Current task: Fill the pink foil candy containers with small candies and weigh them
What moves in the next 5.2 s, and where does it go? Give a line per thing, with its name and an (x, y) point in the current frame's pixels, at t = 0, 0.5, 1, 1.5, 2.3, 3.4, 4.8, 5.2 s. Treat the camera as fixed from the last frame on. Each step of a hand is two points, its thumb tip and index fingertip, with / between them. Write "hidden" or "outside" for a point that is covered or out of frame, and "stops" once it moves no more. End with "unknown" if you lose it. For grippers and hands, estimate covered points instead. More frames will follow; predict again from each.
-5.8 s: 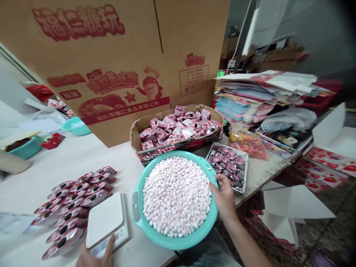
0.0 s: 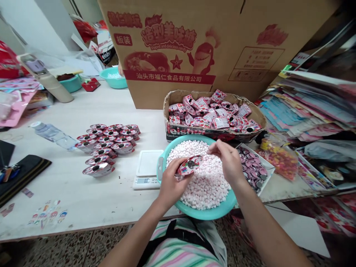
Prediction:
pink foil candy container: (189, 167) (188, 170) (197, 174) (197, 175) (195, 170) (150, 160) stops
handful of small pale candies: hidden hidden (217, 157) (206, 161) hidden hidden hidden hidden
left hand: (193, 173)/(191, 160) (191, 175)/(190, 163) (198, 182)/(200, 168) (198, 181)/(199, 166) (197, 179)/(194, 166) (150, 166)/(145, 155) (120, 196)/(123, 191) (118, 198)/(121, 193)
right hand: (215, 143)/(209, 151) (197, 171)/(203, 175) (216, 143)/(216, 150) (210, 142)/(207, 157) (236, 142)/(240, 157) (214, 179)/(215, 187) (211, 170)/(214, 180) (155, 152)/(155, 157)

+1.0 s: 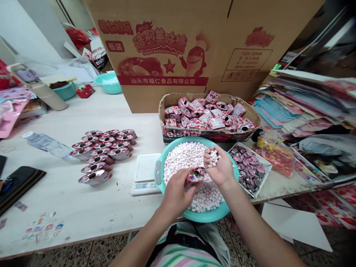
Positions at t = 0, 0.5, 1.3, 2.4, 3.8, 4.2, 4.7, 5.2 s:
pink foil candy container: (195, 177) (195, 177) (192, 172) (147, 164) stops
handful of small pale candies: (213, 158) (202, 163) hidden hidden hidden hidden hidden hidden
left hand: (195, 185)/(197, 170) (196, 183)/(196, 168) (194, 182)/(190, 168) (147, 171)/(142, 160) (118, 204)/(121, 199) (116, 206)/(119, 201) (114, 209)/(117, 203) (114, 209)/(117, 203)
right hand: (212, 144)/(212, 151) (205, 144)/(203, 159) (230, 142)/(235, 157) (212, 180)/(214, 188) (208, 172)/(211, 182) (151, 157)/(152, 162) (141, 163)/(142, 166) (145, 164)/(144, 166)

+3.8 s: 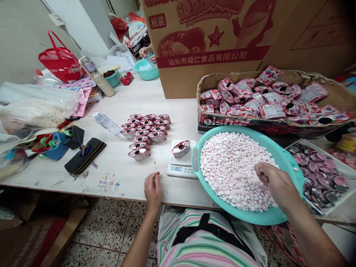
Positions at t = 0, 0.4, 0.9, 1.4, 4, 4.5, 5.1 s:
right hand: (260, 167)/(264, 179) (190, 141)/(190, 146) (178, 146)/(178, 149) (181, 148)/(180, 149) unknown

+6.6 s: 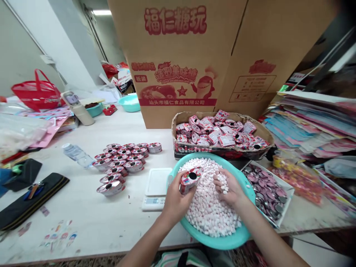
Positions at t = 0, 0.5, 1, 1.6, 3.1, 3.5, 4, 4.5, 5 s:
pink foil candy container: (190, 180) (209, 188) (205, 186) (202, 186) (207, 176) (204, 182) (189, 180) (192, 185) (201, 189)
handful of small pale candies: (222, 182) (221, 172) (215, 172) (211, 172) hidden hidden hidden hidden hidden
left hand: (195, 186)/(191, 173) (206, 196)/(209, 181) (206, 195)/(206, 179) (205, 194)/(204, 179) (210, 184)/(208, 171) (208, 187)/(208, 175) (194, 186)/(188, 173) (196, 191)/(191, 176) (202, 197)/(201, 182)
right hand: (217, 169)/(219, 175) (221, 158)/(224, 165) (215, 159)/(217, 165) (211, 157)/(210, 166) (215, 149)/(213, 160) (205, 153)/(204, 168) (209, 175)/(208, 179) (197, 190)/(203, 196) (220, 160)/(224, 166)

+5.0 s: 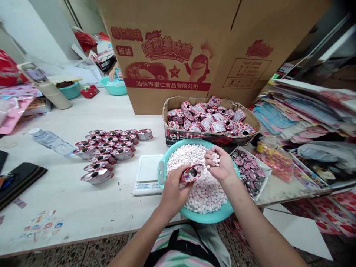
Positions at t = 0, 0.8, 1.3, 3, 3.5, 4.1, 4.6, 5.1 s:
pink foil candy container: (192, 174) (191, 175) (190, 174) (175, 173) (137, 164) (148, 164) stops
handful of small pale candies: (215, 158) (200, 162) (197, 163) hidden hidden hidden hidden hidden
left hand: (192, 181)/(191, 167) (193, 182)/(191, 167) (193, 180)/(191, 166) (177, 179)/(170, 167) (141, 168)/(134, 160) (151, 171)/(144, 160) (112, 208)/(115, 204) (125, 202)/(124, 198)
right hand: (211, 146)/(214, 152) (199, 146)/(199, 154) (196, 145)/(196, 154) (219, 155)/(220, 165) (211, 181)/(213, 190) (211, 183)/(212, 191) (208, 186)/(210, 192) (208, 185)/(211, 191)

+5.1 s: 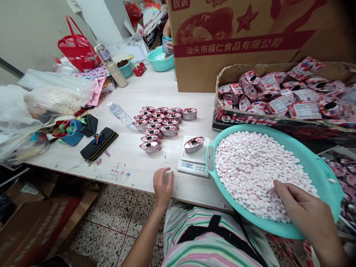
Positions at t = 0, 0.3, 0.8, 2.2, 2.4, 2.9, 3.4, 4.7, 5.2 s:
pink foil candy container: (194, 145) (193, 144) (218, 141) (230, 137) (206, 127) (190, 143) (194, 144) (198, 135) (230, 137)
left hand: (172, 172)/(171, 168) (196, 151)/(186, 138) (212, 144)/(223, 134) (230, 143)/(234, 131) (215, 133)/(201, 121) (196, 147)/(189, 138) (190, 151)/(183, 140) (202, 142)/(200, 129) (230, 142)/(234, 129)
right hand: (275, 185)/(274, 191) (286, 184)/(283, 190) (291, 182)/(287, 194) (294, 184)/(294, 199) (293, 184)/(293, 199) (289, 184)/(286, 196) (284, 184)/(282, 194) (286, 183)/(283, 194) (293, 183)/(290, 196)

